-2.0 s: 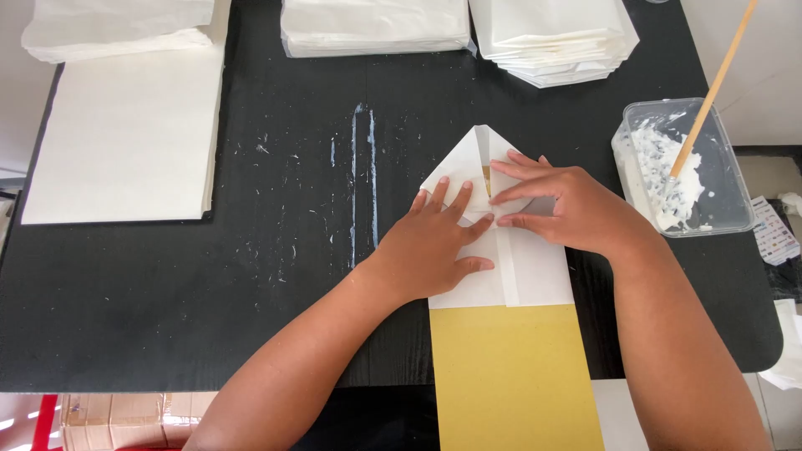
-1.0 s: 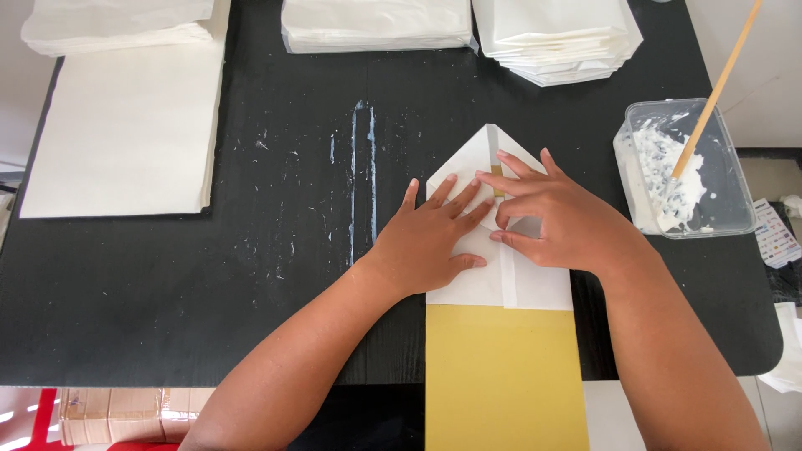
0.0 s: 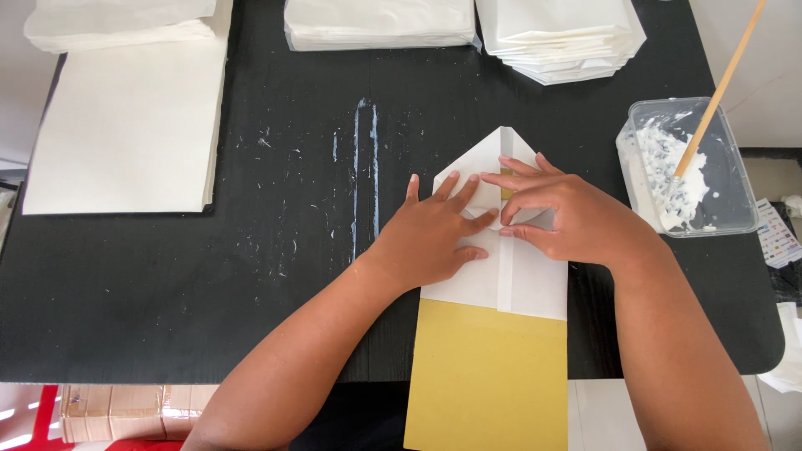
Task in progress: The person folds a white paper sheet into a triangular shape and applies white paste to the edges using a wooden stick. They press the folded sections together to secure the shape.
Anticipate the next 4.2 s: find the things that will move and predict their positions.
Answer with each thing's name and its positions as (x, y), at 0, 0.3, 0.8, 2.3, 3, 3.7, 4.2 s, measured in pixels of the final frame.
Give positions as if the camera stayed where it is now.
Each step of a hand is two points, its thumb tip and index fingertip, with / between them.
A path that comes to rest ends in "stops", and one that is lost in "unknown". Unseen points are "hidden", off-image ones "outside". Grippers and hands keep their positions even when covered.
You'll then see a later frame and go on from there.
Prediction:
white paper bag with yellow card insert: (495, 298) (494, 299) (488, 302) (496, 306) (500, 310) (507, 310) (509, 310)
left hand: (490, 253)/(495, 220) (492, 261)/(496, 232) (498, 250)/(486, 246) (493, 275)/(501, 249) (500, 298)/(497, 252) (491, 295)/(509, 251) (485, 299)/(508, 247)
right hand: (495, 236)/(500, 229) (495, 240)/(486, 188) (489, 233)/(487, 164) (516, 172)/(526, 131) (506, 178)/(506, 136) (484, 180)/(475, 144) (507, 202)/(520, 141)

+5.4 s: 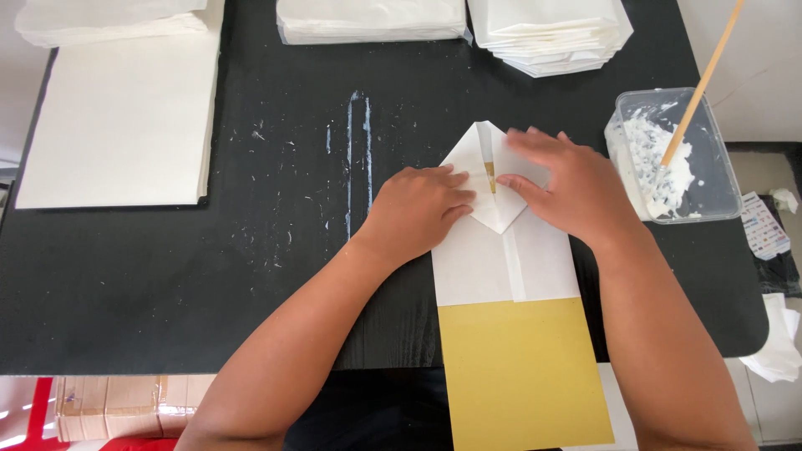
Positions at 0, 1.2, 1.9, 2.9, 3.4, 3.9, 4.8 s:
white paper bag with yellow card insert: (508, 288) (507, 304) (503, 326) (500, 299) (500, 295) stops
left hand: (465, 211)/(473, 201) (469, 212)/(471, 197) (462, 169)/(460, 157) (474, 164)/(445, 114) unknown
right hand: (508, 180)/(505, 140) (499, 197)/(522, 153) (481, 175)/(486, 181) (494, 172)/(504, 144) stops

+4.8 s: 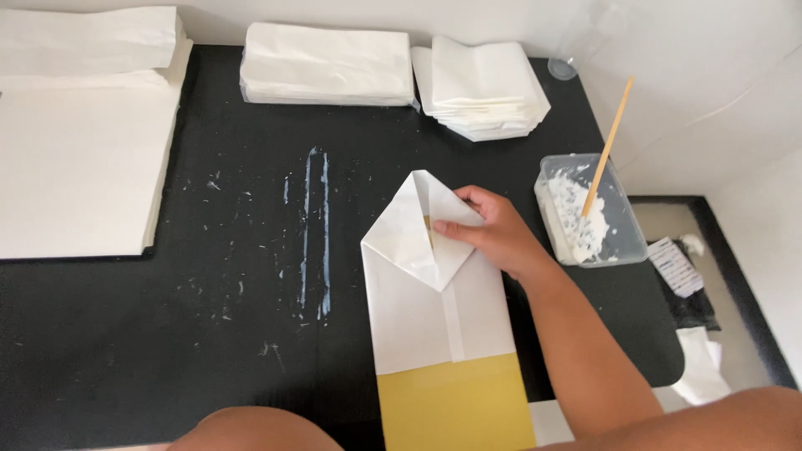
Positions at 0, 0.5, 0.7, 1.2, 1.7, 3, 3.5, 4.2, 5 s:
wooden paste stick: (606, 149) (606, 149) (606, 149) (606, 149) (606, 149) (699, 147) (686, 149) (685, 155) (668, 155)
right hand: (434, 228)/(441, 206) (439, 224)/(434, 188) (441, 216)/(454, 186) (429, 248)/(453, 185) (438, 239)/(459, 189) (703, 134)/(694, 141) (684, 138)/(689, 146) (694, 139)/(695, 145) (657, 147)/(664, 147)

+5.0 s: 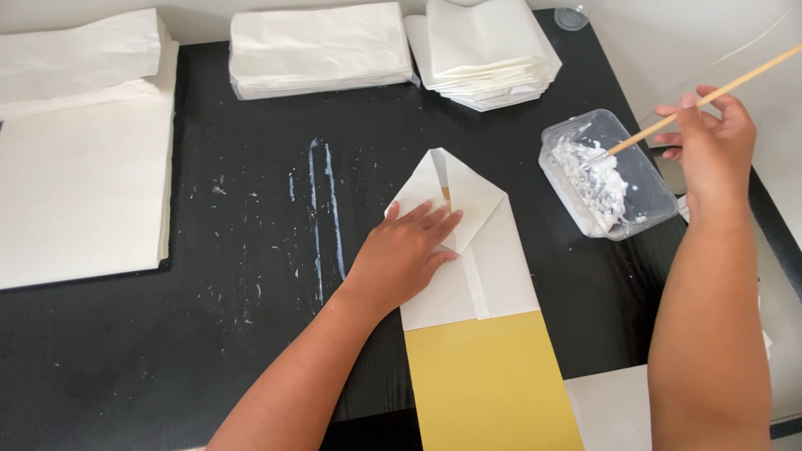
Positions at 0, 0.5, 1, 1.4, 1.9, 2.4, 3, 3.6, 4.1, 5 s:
wooden paste stick: (702, 101) (657, 129) stops
left hand: (450, 255)/(456, 214) (446, 246)/(438, 242) (451, 248)/(445, 235) (440, 245)/(443, 240) (446, 253)/(450, 244) (446, 261)/(450, 251) (446, 255)/(449, 237) (436, 237)/(439, 228) (433, 230)/(432, 209) (428, 226)/(433, 220)
right hand: (689, 95)/(697, 93) (503, 229)/(494, 210) (468, 236)/(467, 230) (470, 249)/(457, 239) (466, 252)/(456, 241) (467, 258)/(457, 248) (469, 243)/(464, 240) (460, 231)/(453, 229) (452, 216)/(443, 198) (454, 212)/(445, 196)

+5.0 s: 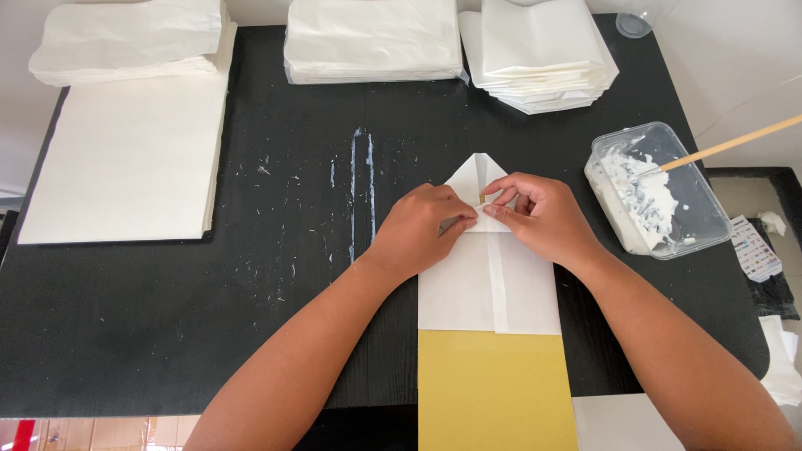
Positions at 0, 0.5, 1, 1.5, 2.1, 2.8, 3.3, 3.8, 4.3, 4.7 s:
white paper bag with yellow card insert: (490, 323) (486, 317) (485, 316) (486, 317) (487, 316) (480, 354) (475, 353) (467, 364) stops
left hand: (466, 225)/(472, 219) (454, 227)/(459, 214) (451, 226)/(456, 213) (450, 226)/(455, 214) (448, 237)/(450, 224) (456, 263)/(434, 205) (473, 244)/(464, 225) (468, 241)/(453, 236) (478, 227)/(473, 220) (473, 233)/(490, 222)
right hand: (493, 213)/(486, 196) (486, 219)/(474, 209) (485, 223)/(474, 205) (496, 223)/(487, 205) (500, 229)/(494, 221) (490, 259)/(505, 204) (480, 260)/(482, 198) (468, 272)/(472, 200) stops

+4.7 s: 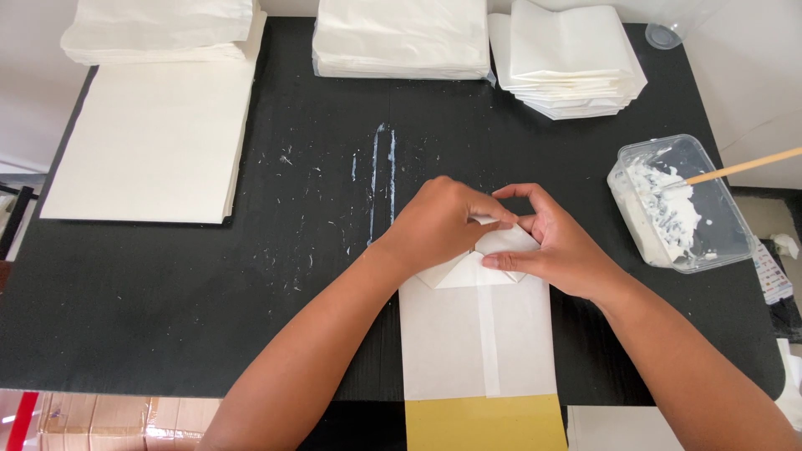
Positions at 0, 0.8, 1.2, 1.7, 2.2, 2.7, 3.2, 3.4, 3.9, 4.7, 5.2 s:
white paper bag with yellow card insert: (480, 365) (489, 360) (492, 360) (491, 356) (496, 354) (501, 350) (493, 349) (490, 349) (499, 348) (495, 349) (492, 346)
left hand: (497, 233)/(514, 223) (468, 220)/(494, 203) (469, 223)/(491, 213) (470, 236)/(496, 230) (499, 246)/(500, 227) (494, 229)/(486, 220) (495, 236)/(490, 211) (497, 238)/(492, 210) (488, 197)/(496, 204) (497, 238)/(492, 220) (498, 232)/(490, 217)
right hand: (488, 267)/(494, 199) (501, 264)/(503, 197) (504, 259)/(506, 195) (505, 255)/(508, 196) (507, 241)/(509, 191) (518, 212)/(522, 178) (514, 227)/(519, 171) (512, 230)/(519, 170) (525, 206)/(524, 172) (519, 218)/(520, 174) (596, 172)/(600, 154)

